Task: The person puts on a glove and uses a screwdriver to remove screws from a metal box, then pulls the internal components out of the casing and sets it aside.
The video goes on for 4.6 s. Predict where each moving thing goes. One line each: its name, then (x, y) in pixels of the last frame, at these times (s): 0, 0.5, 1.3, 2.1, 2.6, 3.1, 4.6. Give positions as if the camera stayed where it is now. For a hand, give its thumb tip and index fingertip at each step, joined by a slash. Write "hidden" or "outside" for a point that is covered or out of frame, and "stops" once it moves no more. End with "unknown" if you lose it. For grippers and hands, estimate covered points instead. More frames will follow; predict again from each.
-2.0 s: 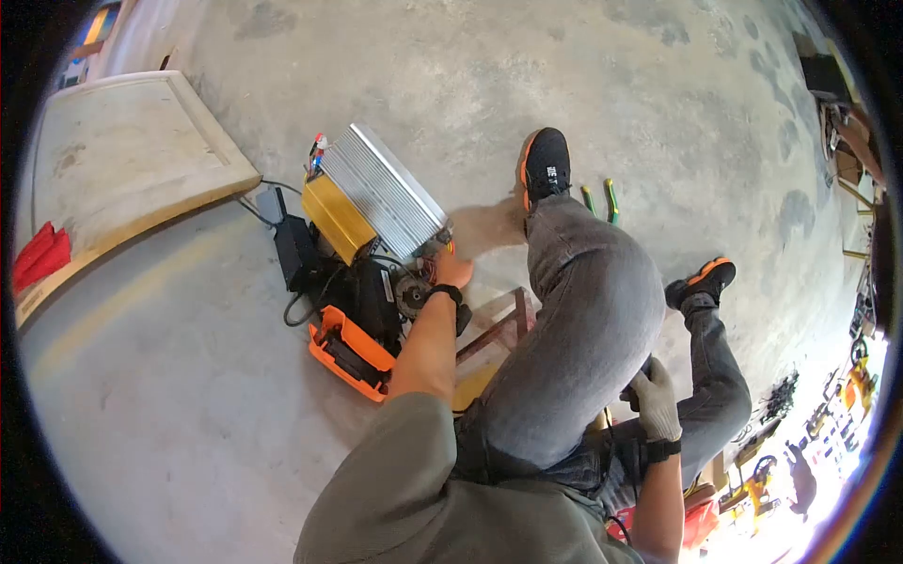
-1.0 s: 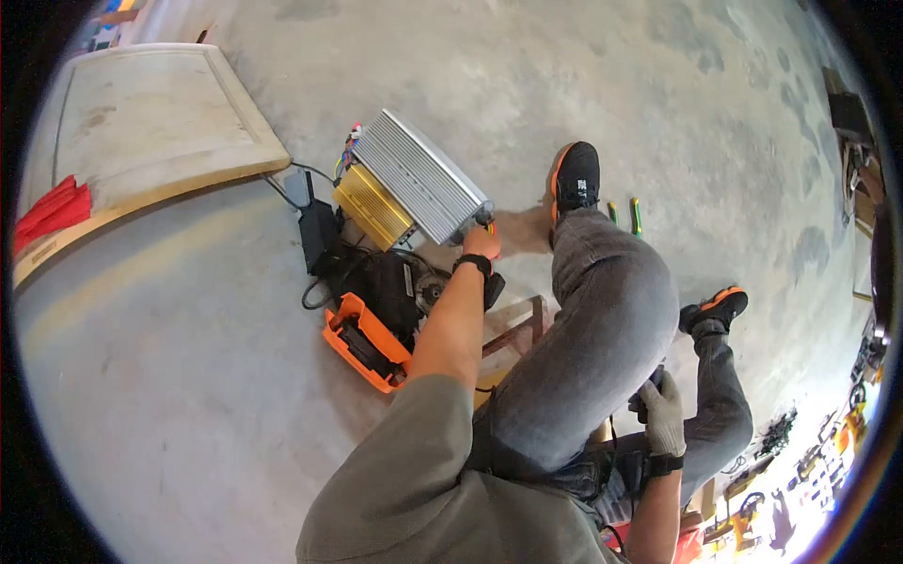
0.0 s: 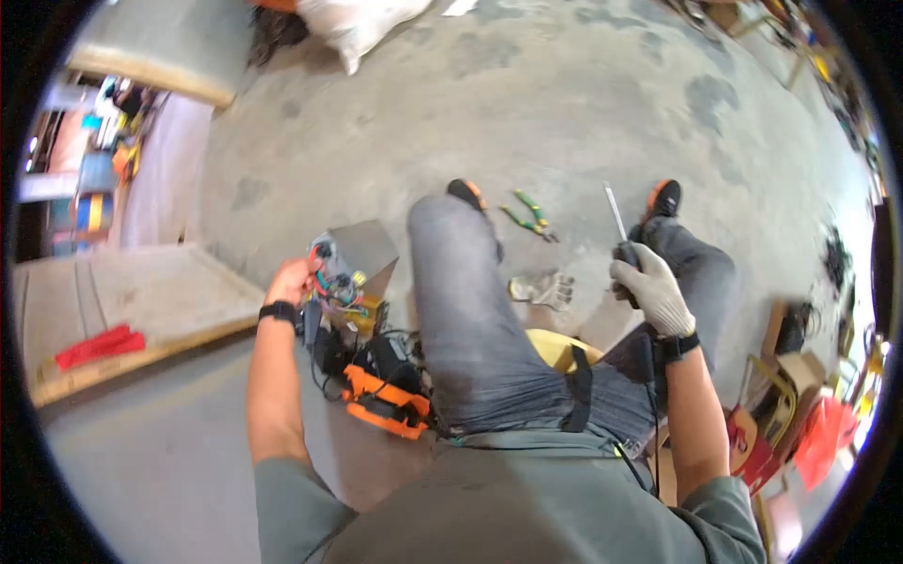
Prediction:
silver ribbed metal controller box with colored wires: (354, 265) (366, 188) (587, 158) (542, 233) (573, 226) (574, 228) (564, 227)
screwdriver with black and red handle: (624, 243) (651, 226) (694, 231) (679, 237) (682, 243) (665, 242) (649, 248)
left hand: (319, 259)/(320, 267) (337, 158)/(338, 168) (589, 128)/(581, 132) (568, 218)/(561, 221) (588, 219)/(578, 220) (579, 222)/(564, 215) (575, 222)/(576, 217)
right hand: (618, 265)/(618, 266) (643, 248)/(644, 241) (685, 259)/(691, 245) (669, 264)/(673, 251) (680, 262)/(679, 251) (662, 267)/(665, 250) (646, 266)/(651, 252)

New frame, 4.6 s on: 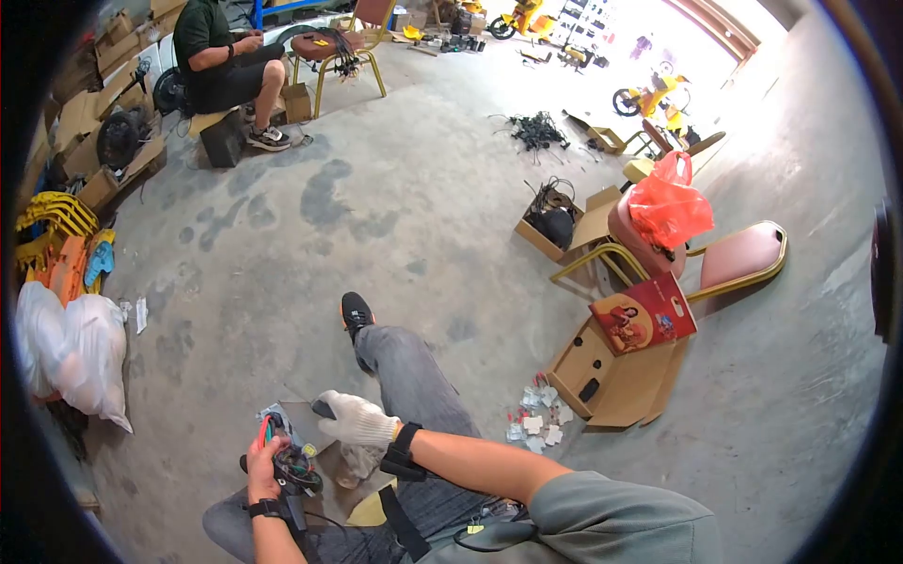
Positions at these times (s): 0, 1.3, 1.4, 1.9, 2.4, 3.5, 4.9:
left hand: (276, 439)/(277, 432) (286, 437)/(282, 425) (286, 439)/(280, 428) (287, 441)/(281, 433) (289, 453)/(284, 453) (289, 449)/(288, 447) (274, 440)/(278, 428)
right hand: (324, 421)/(326, 403) (321, 408)/(317, 391) (322, 405)/(321, 390) (329, 406)/(333, 379) (320, 404)/(325, 377) (332, 397)/(336, 372) (333, 392)/(335, 373)

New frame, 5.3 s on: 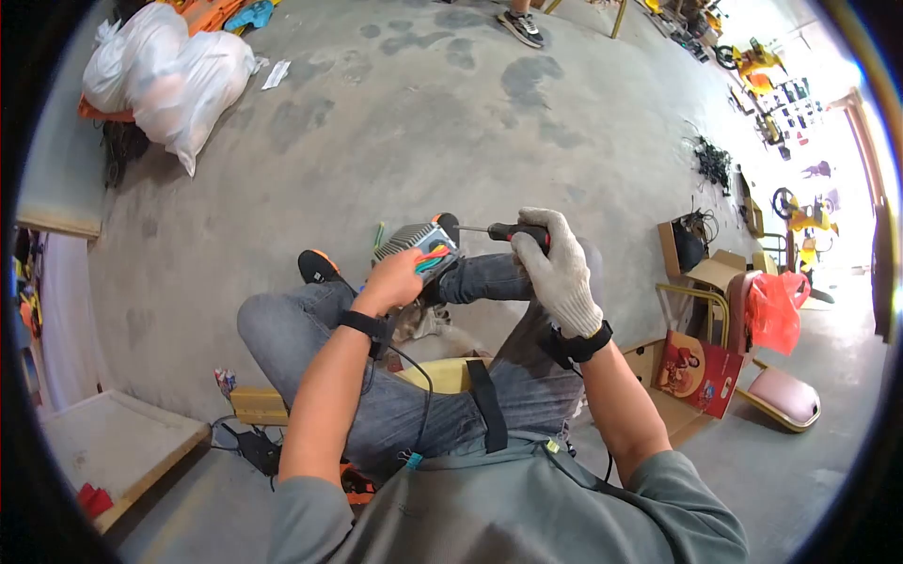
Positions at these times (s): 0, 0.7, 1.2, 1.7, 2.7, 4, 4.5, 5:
silver ribbed metal controller box with colored wires: (415, 245) (414, 236) (411, 237) (412, 237) (430, 247) (428, 244) (432, 253) (422, 237)
screwdriver with black and red handle: (497, 231) (487, 243) (483, 245) (479, 248) (484, 243) stops
left hand: (414, 277)/(420, 264) (427, 262)/(416, 250) (427, 264)/(416, 257) (426, 265)/(416, 257) (420, 270)/(417, 256) (422, 267)/(415, 255) stops
right hand: (522, 239)/(529, 216) (508, 247)/(515, 226) (503, 250)/(509, 231) (494, 253)/(508, 235) (472, 253)/(494, 246) (486, 248)/(494, 222) (493, 255)/(492, 235) (484, 239)/(491, 227)

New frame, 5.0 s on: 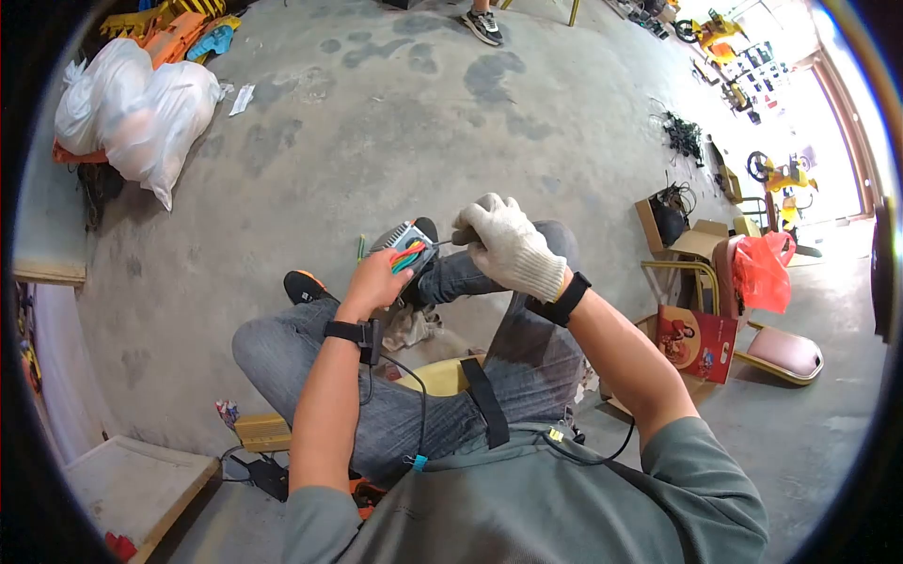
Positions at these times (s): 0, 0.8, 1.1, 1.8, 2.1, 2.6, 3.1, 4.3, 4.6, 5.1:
right hand: (464, 237)/(469, 224) (474, 239)/(474, 231) (467, 246)/(482, 228) (484, 248)/(487, 231) (476, 237)/(487, 213) (480, 236)/(480, 219) (474, 240)/(472, 224) (477, 230)/(474, 214) (472, 233)/(467, 214) (487, 235)/(475, 218)

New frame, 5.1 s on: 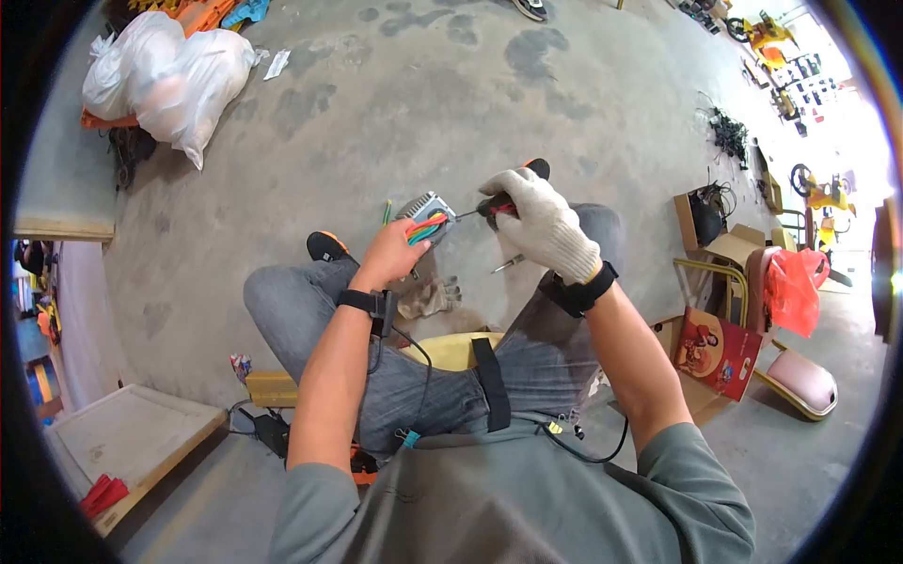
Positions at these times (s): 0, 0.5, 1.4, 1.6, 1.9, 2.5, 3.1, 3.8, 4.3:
screwdriver with black and red handle: (485, 209) (499, 187) (468, 187) (466, 187) (464, 188) (457, 190) (452, 193) (460, 181) (463, 180)
right hand: (505, 209)/(494, 189) (528, 187)/(528, 171) (488, 188)/(492, 168) (485, 188)/(490, 170) (482, 188)/(488, 171) (462, 189)/(476, 179) (459, 202)/(463, 189) (460, 188)/(470, 164) (466, 202)/(460, 176)

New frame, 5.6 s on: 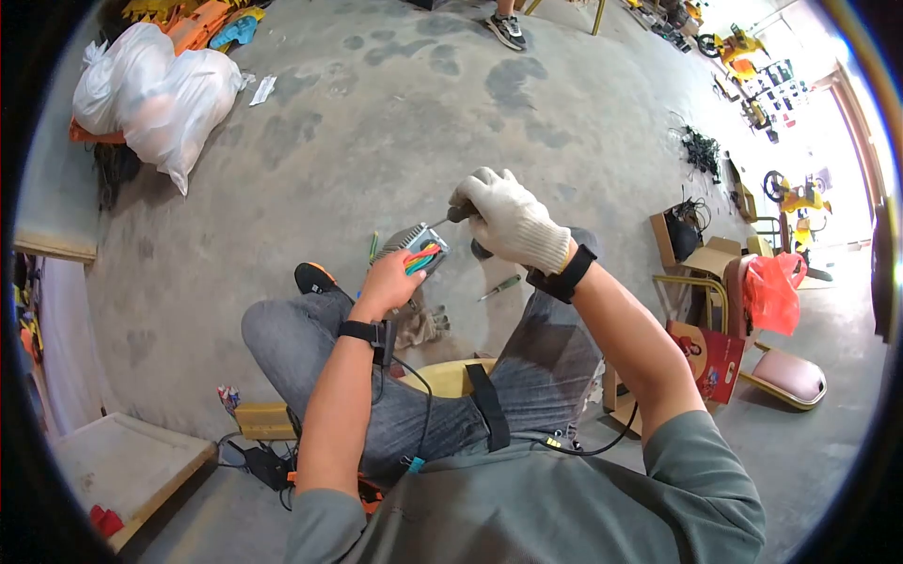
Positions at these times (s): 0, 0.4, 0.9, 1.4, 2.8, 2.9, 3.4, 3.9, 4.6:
silver ribbed metal controller box with colored wires: (416, 245) (416, 245) (413, 245) (413, 245) (413, 244) (413, 244) (412, 245) (407, 245) (391, 248)
screwdriver with black and red handle: (457, 213) (456, 215) (455, 216) (454, 214) (459, 217) (459, 215) (477, 200) (458, 188) (408, 209)
right hand: (465, 217)/(465, 198) (465, 218)/(467, 203) (467, 214)/(459, 197) (465, 215)/(460, 193) (485, 218)/(472, 205) (487, 219)/(469, 207) (502, 195)/(502, 184) (459, 225)/(463, 219) (423, 226)/(430, 216)

